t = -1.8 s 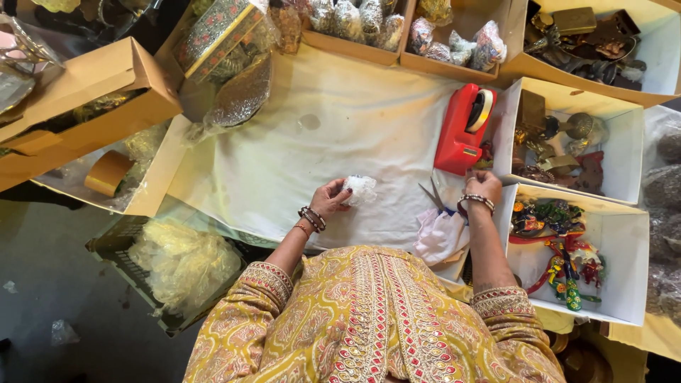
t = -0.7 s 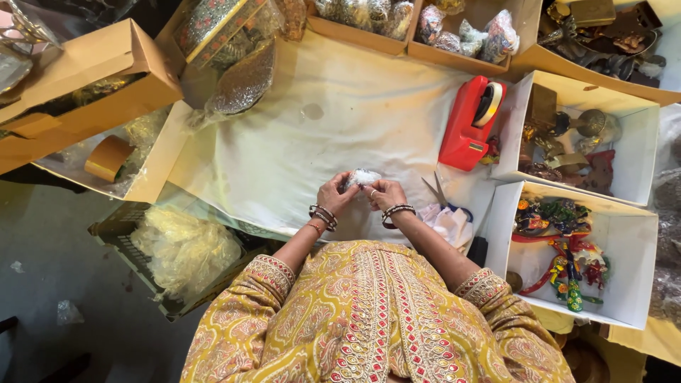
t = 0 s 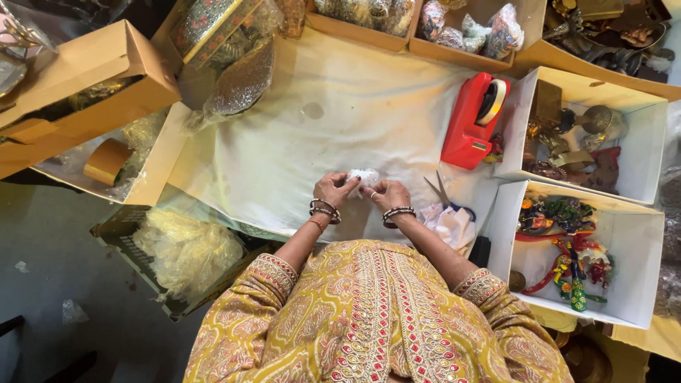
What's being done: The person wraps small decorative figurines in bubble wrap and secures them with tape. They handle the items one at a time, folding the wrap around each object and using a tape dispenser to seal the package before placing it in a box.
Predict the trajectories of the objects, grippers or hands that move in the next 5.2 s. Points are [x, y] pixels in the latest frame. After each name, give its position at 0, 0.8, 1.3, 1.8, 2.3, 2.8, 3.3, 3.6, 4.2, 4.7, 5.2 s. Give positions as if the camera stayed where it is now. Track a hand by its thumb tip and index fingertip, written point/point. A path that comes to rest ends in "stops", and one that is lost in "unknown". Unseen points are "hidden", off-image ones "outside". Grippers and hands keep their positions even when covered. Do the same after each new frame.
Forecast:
left hand: [357, 179]/[347, 175] [352, 169]/[350, 172] [351, 170]/[353, 175] [354, 172]/[357, 173] [366, 183]/[363, 167] [365, 184]/[361, 173] [358, 179]/[355, 168] stops
right hand: [364, 192]/[375, 194] [372, 191]/[381, 177] [366, 192]/[365, 181] [374, 177]/[381, 165] [379, 179]/[379, 177] [385, 177]/[381, 181] [440, 159]/[434, 163] [494, 139]/[495, 142] [485, 131]/[486, 138] [477, 145]/[476, 147] [475, 148]/[474, 153]

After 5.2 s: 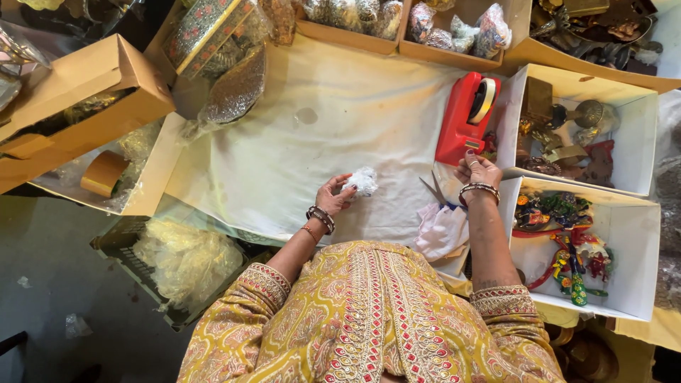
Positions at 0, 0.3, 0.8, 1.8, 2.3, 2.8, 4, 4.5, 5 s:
bubble-wrapped painted figurine: [363, 182] [362, 182] [362, 180] [364, 179] [363, 180] [362, 181] [368, 175] [372, 174] [356, 169]
left hand: [354, 188]/[351, 174] [354, 187]/[351, 174] [354, 187]/[351, 173] [359, 186]/[352, 175] [358, 188]/[352, 176] [354, 188]/[349, 175] [357, 181]/[352, 174] [358, 182]/[348, 169] [345, 169]/[349, 170]
right hand: [470, 151]/[469, 156] [469, 148]/[469, 155] [469, 148]/[469, 155] [367, 190]/[368, 194] [362, 190]/[367, 196] [360, 194]/[376, 197] [371, 195]/[374, 172] [389, 176]/[381, 175] [395, 179]/[389, 181]

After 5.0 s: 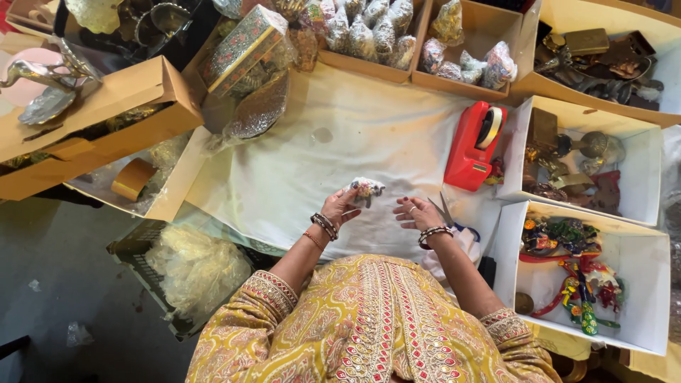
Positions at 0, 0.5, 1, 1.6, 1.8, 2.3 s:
bubble-wrapped painted figurine: [366, 189] [384, 199] [414, 135] [467, 35] [466, 33] [463, 43]
left hand: [355, 189]/[358, 190] [367, 193]/[364, 193] [345, 184]/[338, 157] [345, 176]/[340, 153] stops
right hand: [403, 200]/[397, 202] [384, 200]/[381, 191] [414, 137]/[418, 128] [473, 26]/[481, 33] [471, 26]/[482, 34] [473, 39]/[476, 41]

